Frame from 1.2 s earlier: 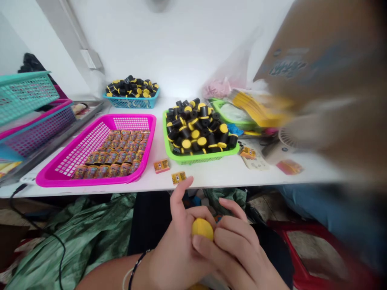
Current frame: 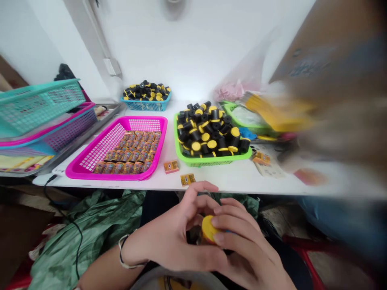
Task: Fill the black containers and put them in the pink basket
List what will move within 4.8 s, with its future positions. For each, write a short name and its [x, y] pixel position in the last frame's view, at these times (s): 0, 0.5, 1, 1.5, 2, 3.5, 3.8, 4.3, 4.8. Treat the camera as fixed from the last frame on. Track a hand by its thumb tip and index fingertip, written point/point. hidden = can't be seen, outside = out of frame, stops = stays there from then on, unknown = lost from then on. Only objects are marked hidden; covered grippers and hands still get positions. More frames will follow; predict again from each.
black container with yellow lid: hidden hidden hidden [216, 134] [241, 155] [250, 215] [247, 212] [234, 219] [235, 220]
yellow printed label sleeve: [187, 179] [187, 179] [187, 179] [192, 182] [188, 178] [234, 222] [232, 223] [223, 222] [223, 223]
left hand: [232, 274]/[228, 198] [146, 138]/[144, 138] [156, 145]/[160, 143] [184, 189]/[193, 181] [183, 183]/[187, 188] [218, 220]/[216, 188] [230, 232]/[203, 174] [233, 233]/[199, 171] [228, 238]/[217, 194]
right hand: [217, 249]/[210, 238] [227, 220]/[219, 207] [216, 151]/[214, 144] [208, 135]/[212, 130] [233, 158]/[249, 146] [254, 214]/[254, 195] [242, 217]/[251, 198] [236, 226]/[246, 208] [234, 230]/[245, 213]

